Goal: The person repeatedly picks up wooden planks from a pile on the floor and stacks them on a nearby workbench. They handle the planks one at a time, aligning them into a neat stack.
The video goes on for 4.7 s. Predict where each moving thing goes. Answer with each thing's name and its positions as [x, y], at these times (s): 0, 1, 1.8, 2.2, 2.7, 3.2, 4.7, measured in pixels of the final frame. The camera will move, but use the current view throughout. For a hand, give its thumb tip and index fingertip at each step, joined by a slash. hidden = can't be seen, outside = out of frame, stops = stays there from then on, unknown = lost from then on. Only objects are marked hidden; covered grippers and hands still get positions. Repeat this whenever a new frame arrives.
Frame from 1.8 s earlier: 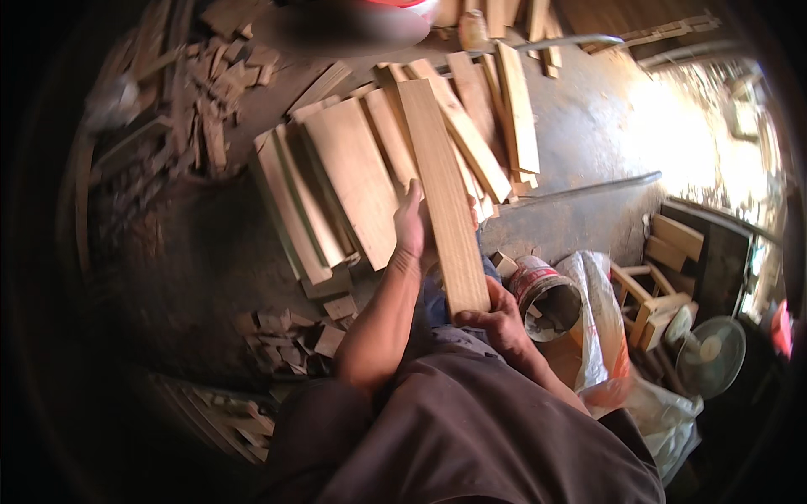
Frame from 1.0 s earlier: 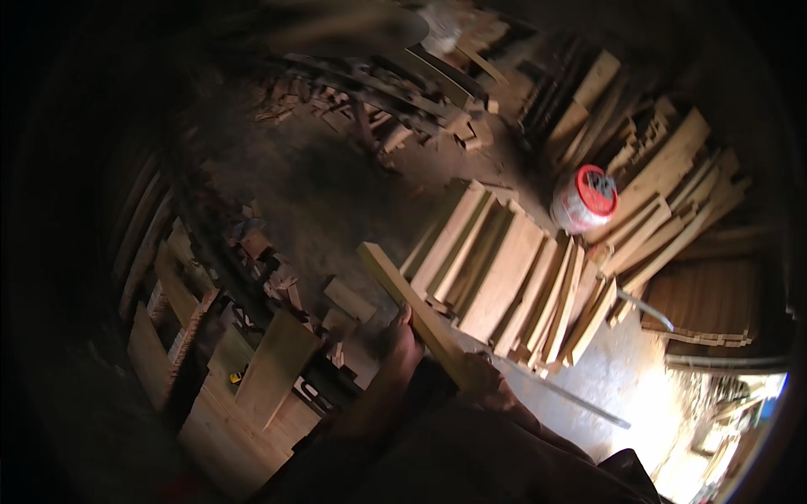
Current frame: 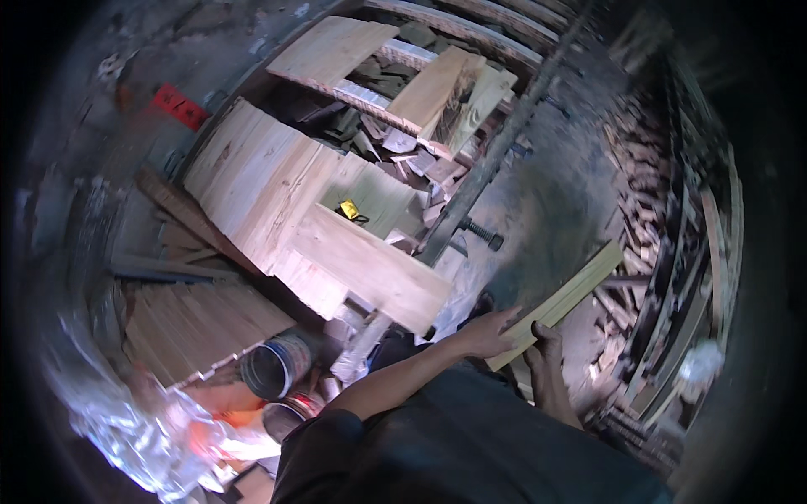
light yellowish wooden plank: [557, 302] [655, 257] [578, 108] [536, 74] [462, 67] [403, 72] [407, 79]
left hand: [514, 344]/[516, 300] [612, 264]/[623, 243] [525, 133]/[497, 124] [489, 124]/[467, 121] [432, 114]/[408, 125] [380, 114]/[356, 126] [404, 146]/[389, 158]
right hand: [538, 325]/[541, 306] [642, 259]/[632, 257] [625, 120]/[621, 114] [567, 69]/[560, 65] [493, 47]/[485, 43] [434, 51]/[428, 44] [449, 59]/[453, 61]

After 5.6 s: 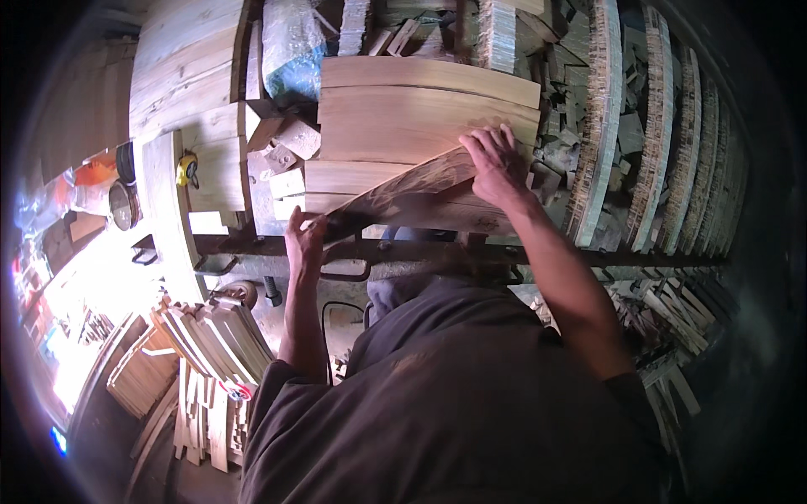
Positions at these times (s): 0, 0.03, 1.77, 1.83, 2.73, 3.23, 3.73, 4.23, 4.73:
light yellowish wooden plank: [432, 76] [432, 76] [432, 76] [432, 76] [439, 25] [441, 20] [442, 24] [440, 22] [436, 17]
dark-streaked wooden plank: [410, 186] [404, 190] [408, 26] [405, 26] outside outside [430, 1] outside outside
wide reddish wooden board: [426, 122] [426, 122] [426, 122] [426, 122] [435, 73] [439, 66] [436, 70] [432, 67] [438, 65]
narrow plank with small knot: [366, 175] [366, 175] [366, 175] [366, 175] [427, 119] stops
swirl-grained wooden plank: [435, 217] [435, 217] [407, 212] [407, 213] [425, 152] [425, 147] [425, 147] [425, 147] [423, 153]
left hand: [324, 218]/[301, 208] [319, 218]/[298, 208] [369, 218]/[380, 216] [371, 224]/[383, 223] [384, 161]/[399, 163] [339, 118]/[354, 125] outside/[322, 3] [341, 5]/[319, 6] [317, 98]/[315, 101]
right hand: [482, 165]/[465, 138] [481, 171]/[468, 144] [502, 58]/[495, 31] [502, 61]/[494, 34] [488, 174]/[483, 169] [539, 140]/[543, 138] [526, 60]/[538, 49] [519, 61]/[537, 52] [524, 143]/[521, 142]

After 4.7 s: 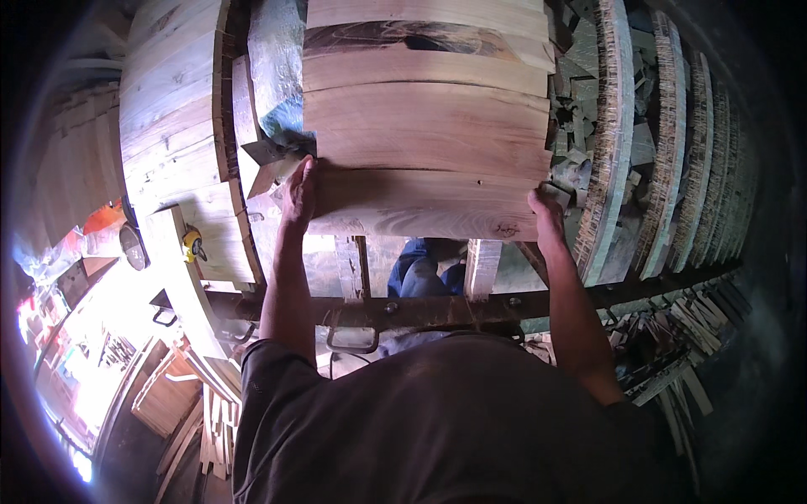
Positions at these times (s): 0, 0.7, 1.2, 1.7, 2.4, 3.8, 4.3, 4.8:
narrow plank with small knot: [426, 188] [426, 225] [419, 234] [419, 234] [419, 234] hidden hidden hidden
swirl-grained wooden plank: [424, 222] [419, 248] [420, 260] [420, 260] [420, 260] hidden hidden hidden
left hand: [311, 162]/[311, 158] [305, 201]/[294, 187] [329, 285]/[311, 268] [366, 410]/[351, 400] [324, 416]/[316, 410] [289, 409]/[288, 404] [277, 405]/[277, 401] [239, 390]/[244, 389]
right hand: [530, 193]/[527, 187] [507, 248]/[521, 225] [499, 295]/[496, 290] [522, 274]/[518, 269] [458, 322]/[466, 302] [245, 317]/[243, 307] [231, 356]/[229, 349] [199, 338]/[196, 325]

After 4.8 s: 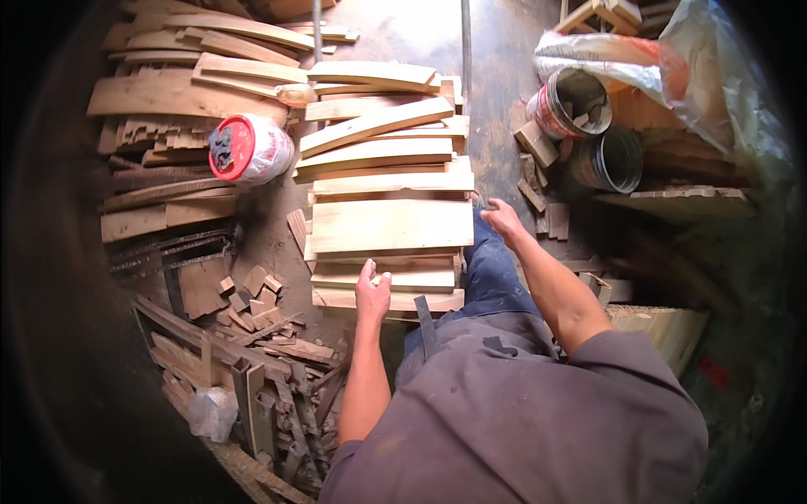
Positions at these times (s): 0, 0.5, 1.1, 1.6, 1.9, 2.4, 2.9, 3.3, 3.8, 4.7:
wide pale wooden board: [392, 224] [364, 232] [362, 236] [362, 234] [362, 233] [361, 231] [356, 225] stops
smooth pale wooden plank: [375, 152] [375, 152] [375, 152] [375, 152] [368, 153] [373, 150] [375, 166] [401, 188] [427, 257] [453, 450]
left hand: [386, 274]/[369, 261] [413, 231]/[385, 220] [402, 246]/[364, 220] [403, 246]/[363, 220] unknown
right hand: [481, 217]/[487, 202] [424, 231]/[434, 221] [438, 115]/[425, 99] [443, 132]/[439, 118] [449, 160]/[427, 145] [442, 158]/[434, 160] [438, 195]/[420, 198] [431, 184]/[411, 185] [441, 260]/[431, 241] [459, 473]/[468, 455]

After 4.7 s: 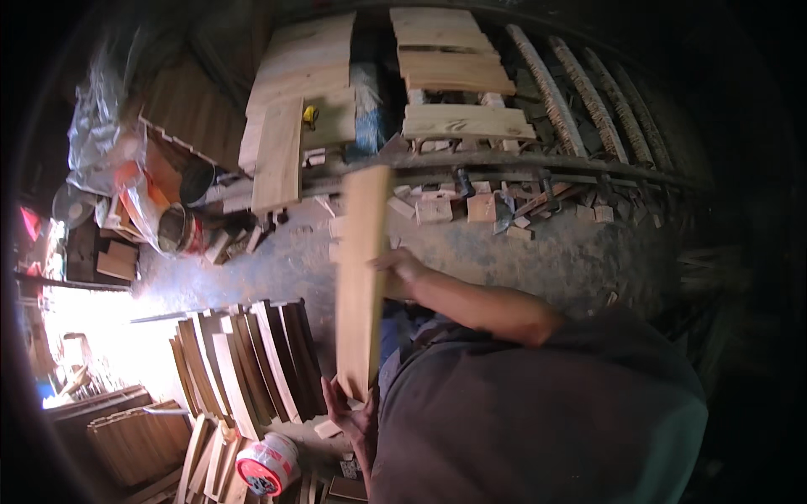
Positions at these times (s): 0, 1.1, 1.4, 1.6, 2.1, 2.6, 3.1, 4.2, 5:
smooth pale wooden plank: [362, 283] [508, 122] [465, 104] [458, 107] [464, 100] [466, 103] [460, 105] [464, 97] [464, 97]
left hand: [371, 390]/[321, 377] [463, 247]/[439, 237] [463, 254]/[440, 253] [466, 259]/[444, 259] [465, 247]/[443, 242] [465, 256]/[444, 246] [467, 264]/[445, 256] [474, 243]/[454, 235] [465, 258]/[447, 251]
right hand: [375, 267]/[352, 265] [530, 117]/[523, 117] [478, 94]/[472, 100] [473, 98]/[470, 105] [469, 109]/[461, 85] [472, 110]/[463, 99] [509, 101]/[517, 92] [472, 147]/[462, 117] [480, 159]/[458, 132]

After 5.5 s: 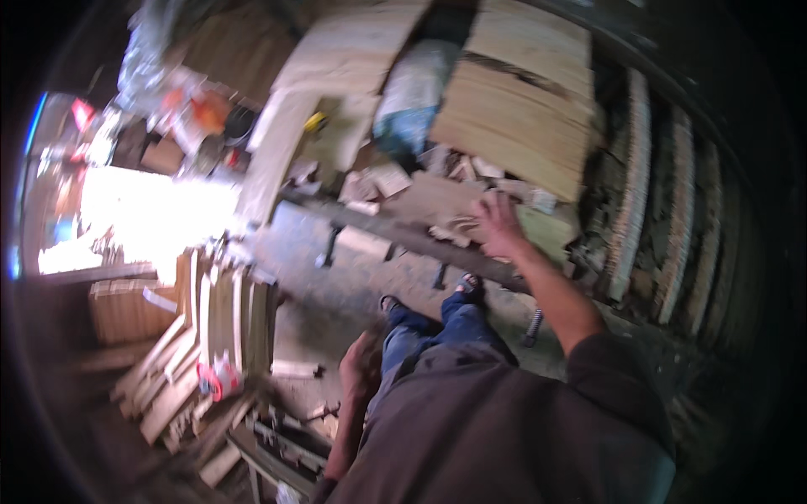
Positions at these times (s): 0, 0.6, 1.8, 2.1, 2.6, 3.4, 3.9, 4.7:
narrow plank with small knot: [485, 205] [465, 222] hidden hidden hidden hidden hidden hidden
swirl-grained wooden plank: [475, 228] [460, 241] hidden hidden hidden hidden hidden hidden
thick pale wooden plank: hidden hidden [194, 304] [194, 304] [194, 304] [193, 303] [188, 306] [192, 322]
left hand: [378, 351]/[370, 334] [330, 347]/[321, 332] [248, 358]/[250, 361] [244, 341]/[247, 345] [228, 338]/[240, 346] [197, 312]/[212, 321] [191, 305]/[194, 306] [194, 321]/[200, 316]
right hand: [488, 243]/[483, 201] [425, 325]/[412, 302] [232, 263]/[232, 259] [220, 257]/[224, 249] [227, 267]/[232, 258] [195, 271]/[201, 268] [187, 295]/[188, 293] [200, 293]/[189, 300]

